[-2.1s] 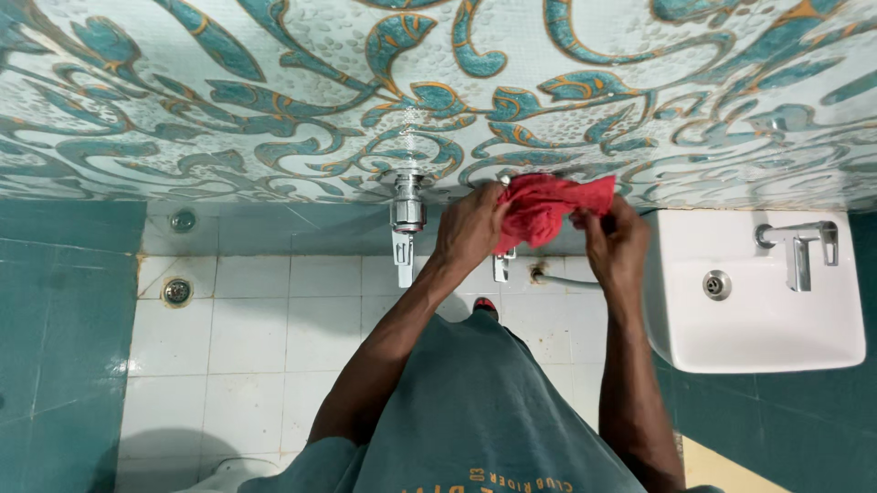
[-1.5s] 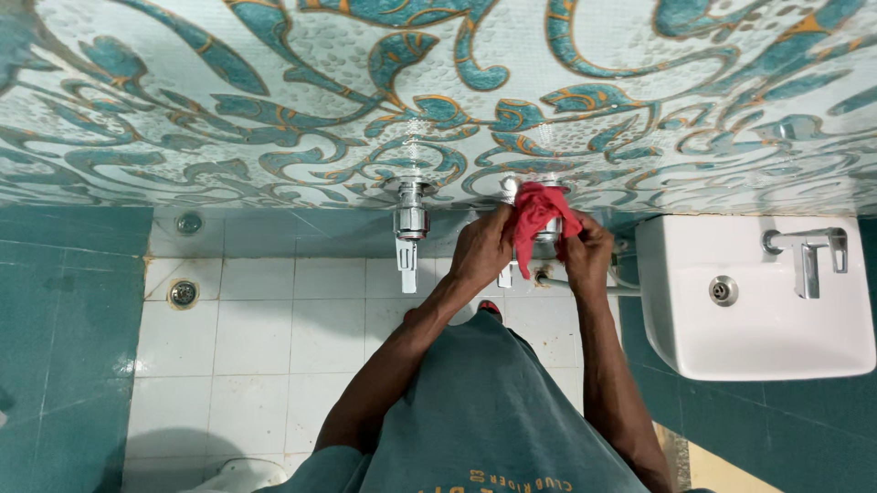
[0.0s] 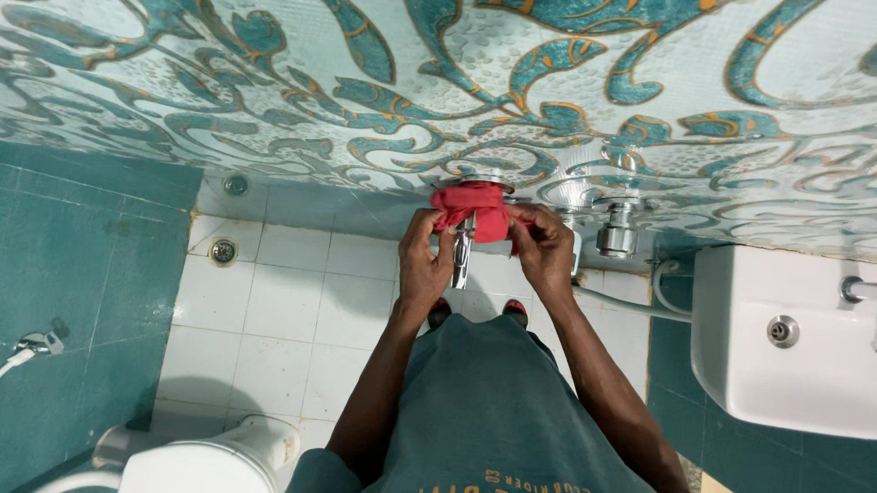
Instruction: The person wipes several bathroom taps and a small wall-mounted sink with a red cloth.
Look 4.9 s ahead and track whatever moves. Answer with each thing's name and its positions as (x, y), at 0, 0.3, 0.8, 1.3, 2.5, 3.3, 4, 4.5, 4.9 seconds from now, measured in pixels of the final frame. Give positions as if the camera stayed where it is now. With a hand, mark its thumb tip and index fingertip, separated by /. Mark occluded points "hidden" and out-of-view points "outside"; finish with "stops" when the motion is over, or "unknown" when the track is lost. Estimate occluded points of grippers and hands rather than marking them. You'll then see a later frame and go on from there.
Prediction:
red cloth: (473, 208) (479, 211) (473, 223) (451, 228) (444, 213) (466, 305) (468, 253) (481, 323) (545, 275)
left hand: (448, 228)/(447, 218) (453, 226)/(452, 218) (431, 253)/(431, 237) (437, 225)/(442, 220) (442, 226)/(440, 228) (454, 308)/(465, 304) (438, 247)/(446, 247) (448, 323)/(452, 327) (522, 269)/(526, 271)
right hand: (510, 221)/(506, 209) (516, 221)/(515, 207) (495, 277)/(494, 272) (484, 240)/(482, 224) (501, 235)/(499, 231) (481, 302)/(477, 310) (477, 255)/(474, 264) (511, 320)/(506, 322) (570, 277)/(562, 282)

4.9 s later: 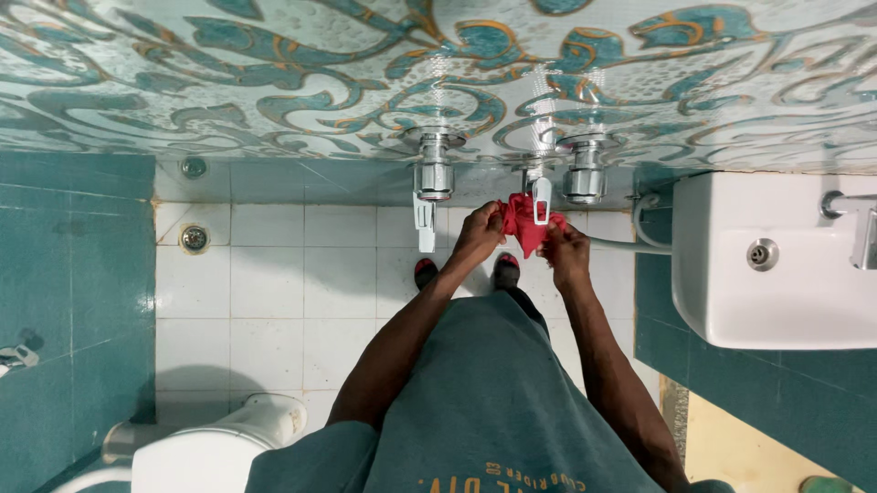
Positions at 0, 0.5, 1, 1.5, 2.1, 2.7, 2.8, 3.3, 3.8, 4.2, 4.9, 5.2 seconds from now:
red cloth: (526, 222) (488, 244) (480, 177) (402, 163) (442, 212) (689, 138) (676, 146) (656, 226) (655, 214) (658, 207) (667, 269) (789, 164)
left hand: (502, 219)/(507, 221) (460, 253)/(469, 251) (422, 193)/(430, 183) (377, 177)/(372, 159) (407, 226)/(408, 218) (635, 176)/(662, 129) (617, 192)/(640, 168) (600, 240)/(613, 238) (610, 239)/(644, 205) (588, 214)/(598, 192) (597, 216)/(602, 202) (596, 213)/(601, 201)
right hand: (552, 220)/(545, 226) (506, 248)/(501, 253) (541, 184)/(526, 166) (442, 179)/(438, 174) (479, 221)/(474, 218) (679, 166)/(711, 128) (683, 169)/(710, 132) (650, 243)/(670, 227) (682, 195)/(721, 188) (713, 167)/(684, 193) (702, 228)/(677, 225) (834, 167)/(799, 154)

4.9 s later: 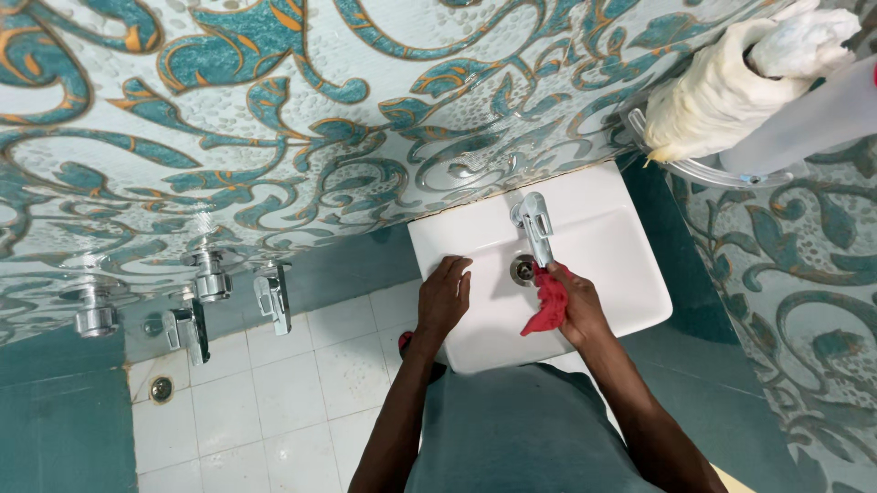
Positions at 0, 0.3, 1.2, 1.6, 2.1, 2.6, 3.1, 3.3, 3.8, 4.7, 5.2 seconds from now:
red cloth: (547, 304) (594, 197) (567, 217) (509, 241) (487, 196) (447, 296) (472, 276) (494, 330) (577, 317) (653, 281) (616, 200)
left hand: (467, 274)/(469, 262) (465, 273)/(467, 261) (464, 271)/(466, 263) (467, 276)/(468, 266) (446, 295)/(445, 273) (427, 284)/(426, 266) (458, 271)/(444, 245) (465, 267)/(442, 239) (457, 267)/(446, 237) (462, 265)/(449, 235) (454, 264)/(446, 235)
right hand: (559, 262)/(544, 264) (623, 192)/(599, 187) (569, 242)/(567, 218) (512, 268)/(509, 239) (484, 203)/(494, 188) (453, 314)/(446, 299) (465, 302)/(469, 282) (502, 347)/(500, 340) (574, 333)/(572, 322) (654, 292)/(673, 272) (630, 170)/(636, 170)

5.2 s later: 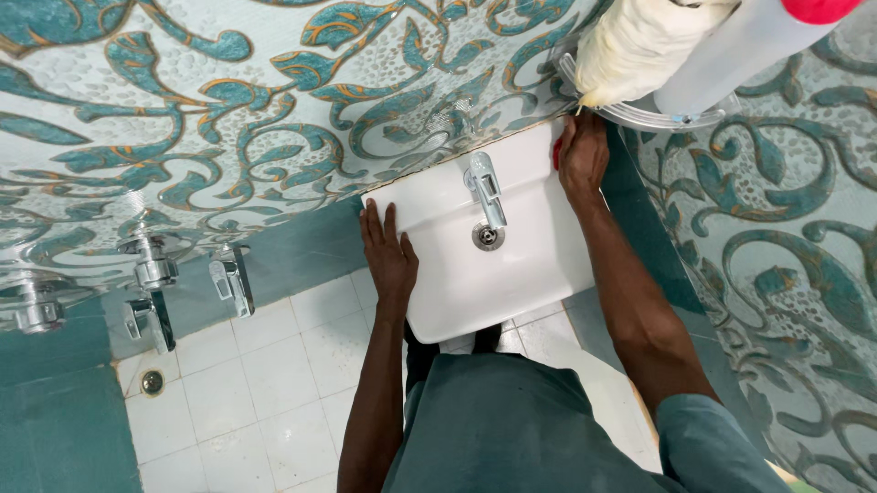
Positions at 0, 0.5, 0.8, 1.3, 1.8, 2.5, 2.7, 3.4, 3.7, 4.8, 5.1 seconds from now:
red cloth: (559, 151) (586, 202) (604, 248) (562, 291) (417, 337) (480, 270) (494, 260) (547, 223) (514, 204) (496, 145) (553, 124)
left hand: (402, 231)/(389, 203) (403, 232)/(391, 203) (405, 230)/(390, 201) (411, 236)/(385, 203) (404, 246)/(383, 211) (397, 249)/(387, 217) (392, 248)/(388, 218) (393, 244)/(391, 216) (395, 243)/(394, 214) (393, 236)/(402, 212) (394, 234)/(403, 210)
right hand: (570, 119)/(577, 118) (589, 193)/(603, 199) (609, 243)/(626, 234) (549, 300)/(580, 287) (413, 354)/(428, 327) (470, 283)/(474, 270) (417, 283)/(420, 267) (549, 224)/(553, 217) (509, 211)/(523, 203) (506, 152)/(505, 144) (555, 145)/(545, 125)

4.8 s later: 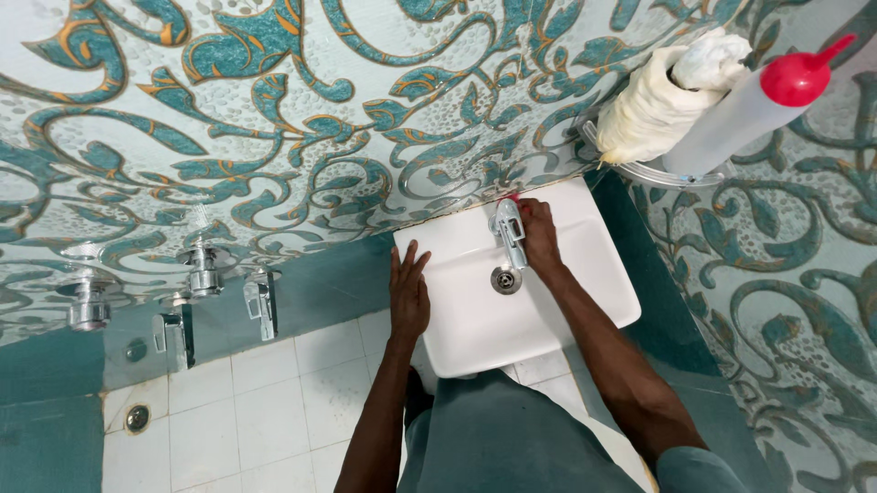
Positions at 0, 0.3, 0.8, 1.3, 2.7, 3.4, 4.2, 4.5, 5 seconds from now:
red cloth: (515, 200) (566, 186) (507, 190) (508, 242) (395, 242) (434, 288) (480, 342) (447, 313) (374, 255)
left hand: (418, 273)/(428, 252) (419, 271)/(429, 250) (418, 272)/(427, 251) (422, 274)/(426, 250) (342, 357)/(349, 349) (385, 369)/(388, 361) (373, 405)/(375, 395) (348, 358)/(349, 339) (352, 314)/(354, 298)
right hand: (524, 207)/(523, 200) (568, 204)/(560, 186) (515, 203)/(510, 194) (508, 268)/(503, 246) (404, 257)/(395, 238) (468, 344)/(475, 340) (485, 354)/(476, 335) (453, 315)/(454, 295) (383, 261)/(385, 236)

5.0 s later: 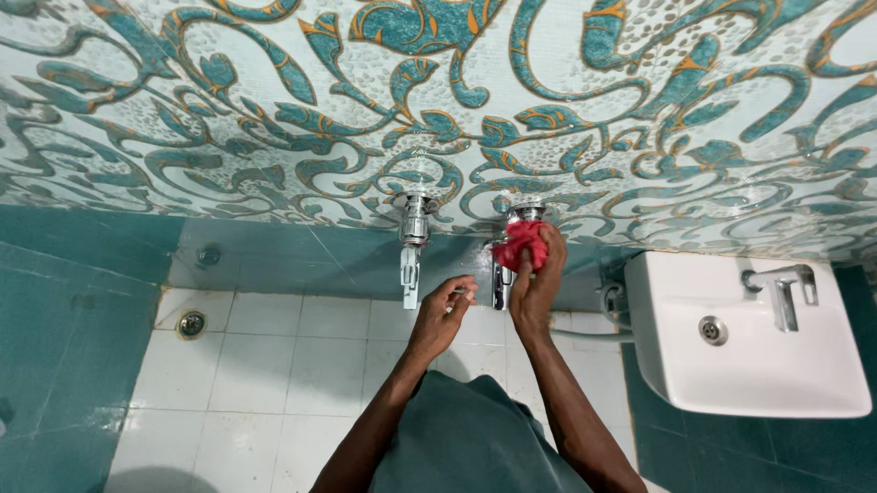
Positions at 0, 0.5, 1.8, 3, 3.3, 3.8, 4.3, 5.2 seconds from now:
red cloth: (521, 245) (520, 266) (503, 288) (445, 219) (454, 255) (419, 244) (430, 290) (436, 293)
left hand: (469, 295)/(472, 280) (487, 298)/(488, 285) (494, 321)/(496, 310) (409, 265)/(407, 245) (415, 284)/(410, 267) (415, 264)/(408, 246) (425, 304)/(422, 286) (413, 297)/(407, 293)
right hand: (527, 254)/(540, 230) (520, 280)/(534, 254) (504, 305)/(508, 289) (431, 255)/(424, 233) (470, 261)/(466, 243) (426, 279)/(415, 255) (445, 318)/(432, 308) (447, 305)/(452, 287)

